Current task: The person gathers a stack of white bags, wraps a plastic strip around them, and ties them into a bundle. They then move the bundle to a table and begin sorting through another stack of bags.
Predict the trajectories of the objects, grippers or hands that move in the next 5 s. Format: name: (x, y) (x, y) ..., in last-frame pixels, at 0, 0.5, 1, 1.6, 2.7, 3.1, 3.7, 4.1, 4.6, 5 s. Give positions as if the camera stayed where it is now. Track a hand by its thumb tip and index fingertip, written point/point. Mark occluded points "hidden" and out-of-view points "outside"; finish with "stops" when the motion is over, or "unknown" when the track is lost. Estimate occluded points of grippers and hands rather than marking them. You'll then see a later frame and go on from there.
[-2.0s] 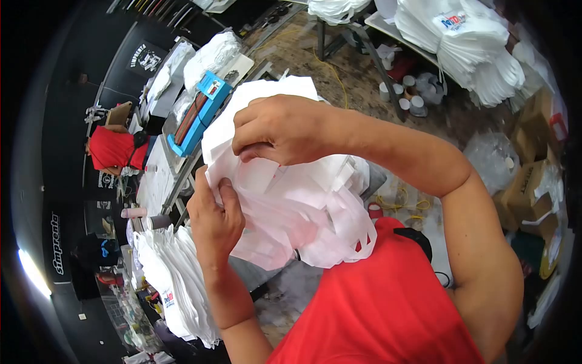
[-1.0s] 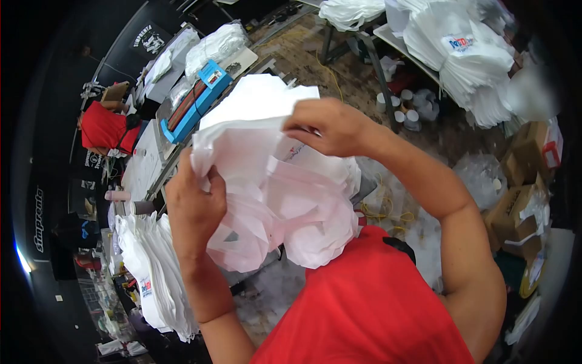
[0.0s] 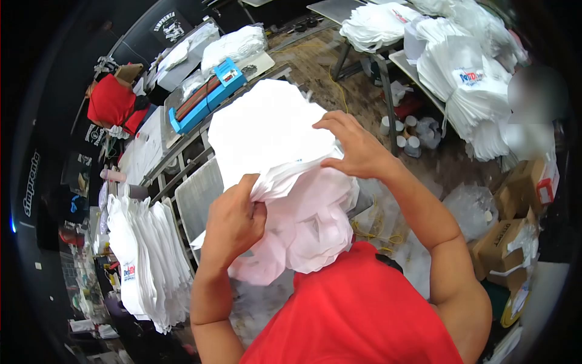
large stack of white printed bags: (296, 168) (296, 168) (296, 168) (296, 168) (296, 168) (296, 168) (296, 161) (287, 162) (266, 165) (235, 149)
small batch of white printed bags: (277, 164) (252, 211) (299, 198) (341, 193) (339, 167) (485, 149) (433, 191) (427, 184) (417, 192) (324, 209)
white plastic strip: (320, 125) (304, 123) (320, 126) (338, 130) stops
left hand: (259, 201)/(259, 179) (208, 263)/(194, 247) (309, 292)/(326, 264) (314, 221)/(326, 194) (286, 166)/(286, 147) (357, 203)/(330, 154) (324, 190)/(310, 146) (332, 192)/(322, 151) (254, 167)/(233, 124) (211, 137)/(202, 98)
right hand: (323, 154)/(321, 134) (316, 118)/(318, 111) (401, 148)/(347, 154) (388, 181)/(380, 168) (389, 150)/(385, 135) (522, 154)/(524, 143) (464, 191)/(463, 182) (463, 186)/(462, 175) (463, 182)/(462, 159) (337, 185)/(329, 175)

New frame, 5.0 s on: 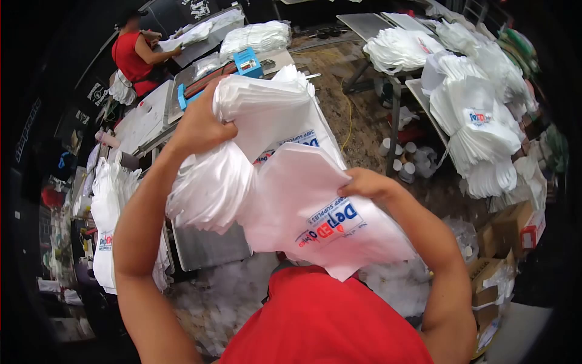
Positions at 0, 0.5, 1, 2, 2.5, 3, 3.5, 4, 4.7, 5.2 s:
large stack of white printed bags: (255, 136) (236, 120) (221, 111) (277, 157) (287, 161) (288, 162) (296, 156) (299, 157) (289, 162) (285, 160)
small batch of white printed bags: (323, 214) (310, 187) (301, 179) (361, 183) (364, 174) (361, 185) (364, 183) (353, 180) (342, 185) (314, 194)
white plastic strip: (346, 141) (346, 141) (346, 141) (346, 141) (274, 179) (274, 178) (279, 172) stops
left hand: (231, 119)/(231, 77) (202, 86)/(215, 43) (179, 67)/(193, 24) (338, 214)/(336, 169) (244, 173)/(235, 167) (249, 171)/(239, 174) (344, 228)/(337, 175) (333, 206)/(321, 160) (303, 178)/(283, 138) (276, 141)/(260, 97)
right hand: (340, 193)/(333, 182) (321, 152)/(319, 150) (314, 144)/(311, 147) (315, 138)/(318, 129) (328, 121)/(326, 126) (342, 169)/(345, 161) (361, 194)/(357, 180) (350, 191)/(347, 179) (350, 196)/(348, 192) (329, 227)/(330, 221)

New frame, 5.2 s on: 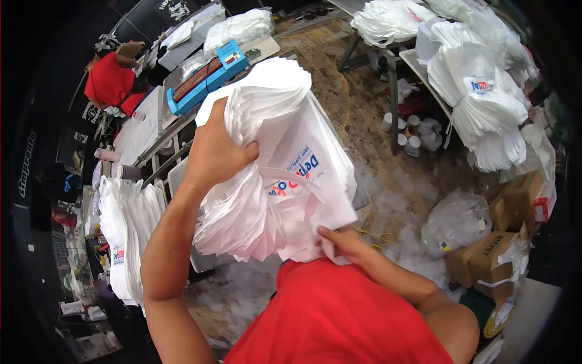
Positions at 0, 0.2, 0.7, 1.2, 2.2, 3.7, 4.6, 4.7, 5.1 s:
large stack of white printed bags: (268, 159) (262, 162) (271, 159) (271, 162) (279, 154) (284, 160) stops
small batch of white printed bags: (309, 187) (299, 179) hidden hidden hidden hidden hidden hidden hidden
white plastic strip: (296, 180) (299, 186) hidden hidden hidden (253, 194) (180, 168) (290, 94) (241, 118)
left hand: (252, 142)/(231, 98) (249, 140)/(232, 95) (257, 151)/(236, 102) (323, 197)/(314, 155) (221, 132)/(207, 126) (244, 202)/(232, 193) (101, 140)/(114, 142) (122, 72)/(144, 55) (239, 73)/(237, 70)
right hand: (328, 221)/(330, 213) (349, 184)/(344, 171) (263, 154)/(265, 128) (340, 125)/(341, 132) (287, 96)/(308, 73) (337, 132)/(338, 137) (351, 22)/(362, 37) (259, 72)/(275, 68) (238, 77)/(248, 86)

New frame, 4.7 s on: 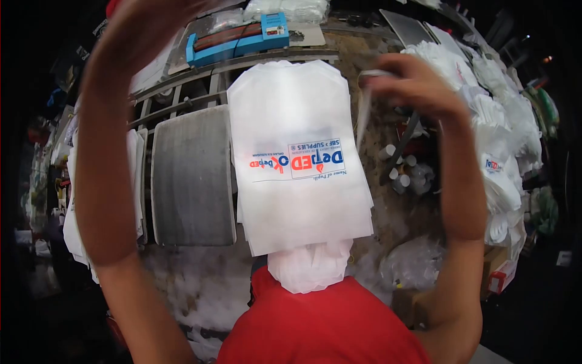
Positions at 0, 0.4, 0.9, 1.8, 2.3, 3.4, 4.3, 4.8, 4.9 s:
white plastic strip: (364, 114) (293, 112) (312, 80) (212, 108) (143, 114) (138, 109) (256, 160) (254, 169) (253, 169)
left hand: outside (344, 69)/(329, 59) (301, 58)/(306, 55) (175, 126)/(177, 111) (112, 112)/(120, 104) (128, 101)/(130, 99) (215, 172)/(216, 178) (206, 184)/(203, 184) (202, 189)/(203, 179)
right hand: (366, 82)/(368, 80) (335, 70)/(337, 86) (341, 93)/(347, 105) (143, 99)/(147, 89) (161, 75)/(172, 95) (143, 98)/(150, 98) (314, 140)/(336, 141) (332, 157)/(347, 168) (332, 159)/(347, 170)

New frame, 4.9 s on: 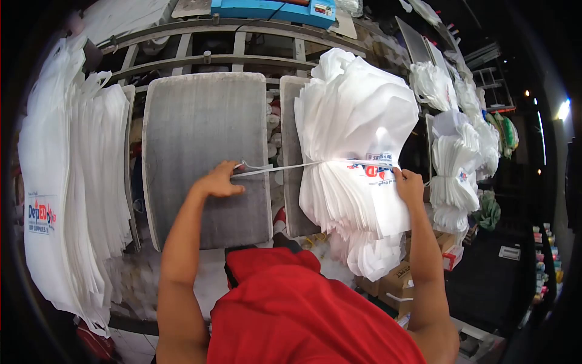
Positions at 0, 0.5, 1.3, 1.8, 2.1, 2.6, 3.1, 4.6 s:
large stack of white printed bags: (353, 164) (353, 164) (356, 162) (348, 164) (340, 165) (360, 163) stops
white plastic strip: (318, 163) (334, 161) (339, 162) (342, 165) (338, 167) (361, 160) (378, 161) (383, 163)
left hand: (239, 179)/(233, 164) (318, 171)/(313, 155) (291, 161)/(277, 169) (293, 158)/(291, 159) (287, 159)/(284, 162) (294, 152)/(289, 160) (313, 140)/(312, 148) (355, 159)/(351, 153)
right hand: (395, 167)/(402, 177) (396, 167)/(402, 177) (399, 161)/(407, 169) (394, 166)/(392, 160) (382, 144)/(378, 144) (405, 157)/(408, 152) (433, 146)/(428, 152) (420, 155)/(421, 153)

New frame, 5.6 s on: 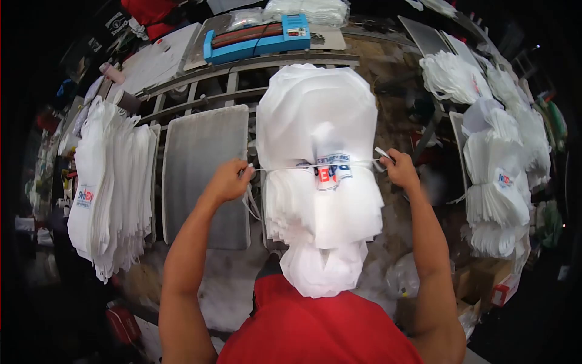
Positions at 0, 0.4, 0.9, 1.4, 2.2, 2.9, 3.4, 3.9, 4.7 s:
white plastic strip: (314, 166) (320, 165) (309, 161) (312, 182) (322, 181) (313, 171) (331, 141) (330, 130) (325, 155)
left hand: (250, 168)/(244, 172) (267, 136)/(261, 134) (248, 160)/(240, 172) (261, 218)/(263, 229) (309, 260)/(310, 265) (316, 253)/(318, 258) (317, 256)/(319, 265) (317, 259)/(319, 263) (322, 272)/(323, 266)
right hand: (382, 158)/(386, 157) (373, 143)/(375, 147) (372, 141)/(375, 140) (370, 146)/(372, 143) (368, 126)/(367, 125) (273, 153)/(274, 148) (279, 2)/(277, 8) outside (301, 50)/(297, 50)

